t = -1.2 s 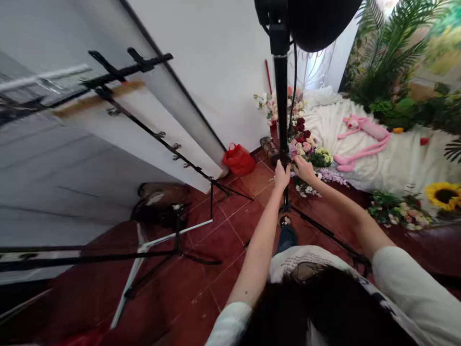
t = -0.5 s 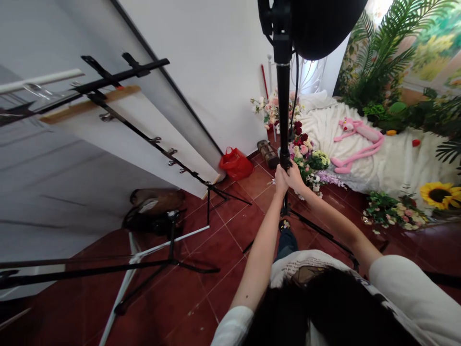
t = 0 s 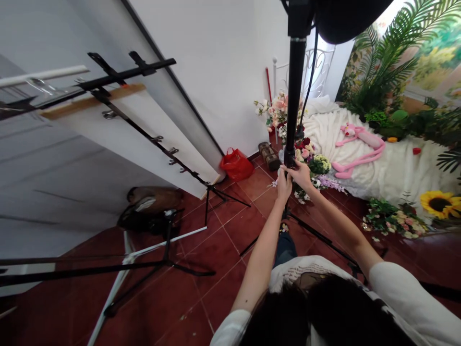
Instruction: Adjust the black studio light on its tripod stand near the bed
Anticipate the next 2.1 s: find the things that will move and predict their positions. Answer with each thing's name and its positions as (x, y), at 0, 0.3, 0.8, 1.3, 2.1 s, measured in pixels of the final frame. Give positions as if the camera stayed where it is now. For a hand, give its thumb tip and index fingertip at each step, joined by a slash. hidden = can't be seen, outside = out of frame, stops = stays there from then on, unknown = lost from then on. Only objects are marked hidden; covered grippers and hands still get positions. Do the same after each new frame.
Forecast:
right hand: (282, 165)/(284, 165) (281, 159)/(281, 156) (285, 158)/(284, 151) (296, 180)/(294, 167) (296, 163)/(291, 161)

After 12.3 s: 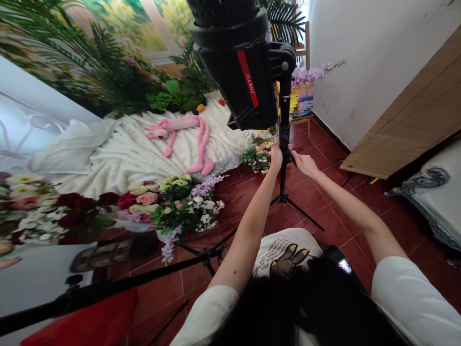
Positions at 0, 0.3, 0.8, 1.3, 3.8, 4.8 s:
black studio light with round reflector on tripod stand: (86, 295) (86, 295) (86, 295) (86, 295) outside outside
black ZHEYU studio light with red stripe on tripod stand: (285, 123) (285, 124) (285, 125) (286, 127) (260, 183) (260, 183)
left hand: (275, 134)/(289, 144) (275, 135)/(289, 145) (276, 134)/(288, 146) (276, 135)/(289, 147) outside/(29, 302) outside/(34, 305)
right hand: (292, 151)/(294, 166) (295, 147)/(293, 168) (294, 150)/(290, 164) (294, 159)/(296, 159) (143, 242)/(163, 233) (32, 283)/(47, 276)

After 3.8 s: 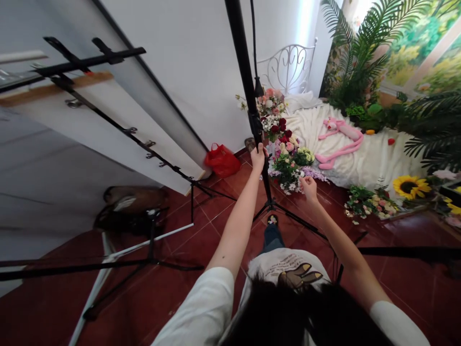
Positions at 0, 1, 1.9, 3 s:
right hand: (299, 176)/(304, 181) (269, 147)/(270, 148) (267, 149)/(269, 154) (238, 130)/(245, 126)

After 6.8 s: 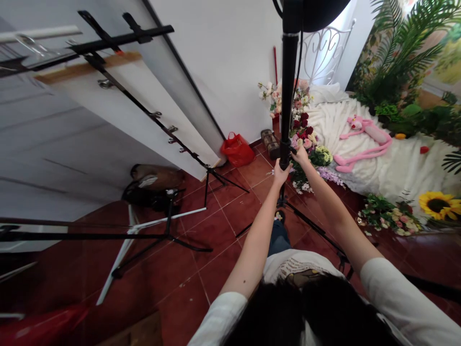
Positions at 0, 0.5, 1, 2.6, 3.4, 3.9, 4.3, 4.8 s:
black studio light with round reflector on tripod stand: (285, 135) (286, 135) (287, 136) (291, 168) stops
black ZHEYU studio light with red stripe on tripod stand: (438, 288) (438, 288) (438, 288) outside outside outside outside outside
left hand: (294, 162)/(286, 160) (294, 161)/(286, 160) (292, 162)/(286, 159) outside outside outside unknown
right hand: (288, 151)/(294, 152) (288, 152)/(291, 153) (319, 198)/(312, 204) outside outside outside outside (457, 310)/outside

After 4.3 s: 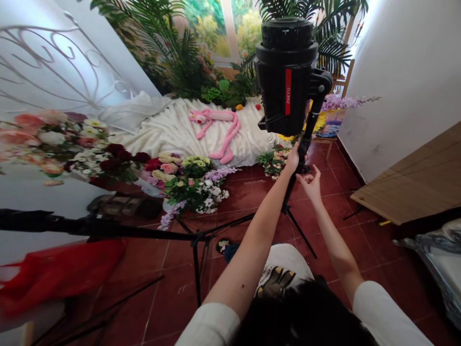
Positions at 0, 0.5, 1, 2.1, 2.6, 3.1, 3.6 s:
black ZHEYU studio light with red stripe on tripod stand: (309, 130) (308, 129) (307, 128) (308, 129) (310, 113) (315, 100) (315, 110)
right hand: (298, 176)/(309, 165) (289, 181)/(294, 175) (297, 182)/(302, 171) (286, 152)/(294, 157) (289, 137)/(298, 144) (293, 125)/(297, 132) (304, 167)/(313, 166)

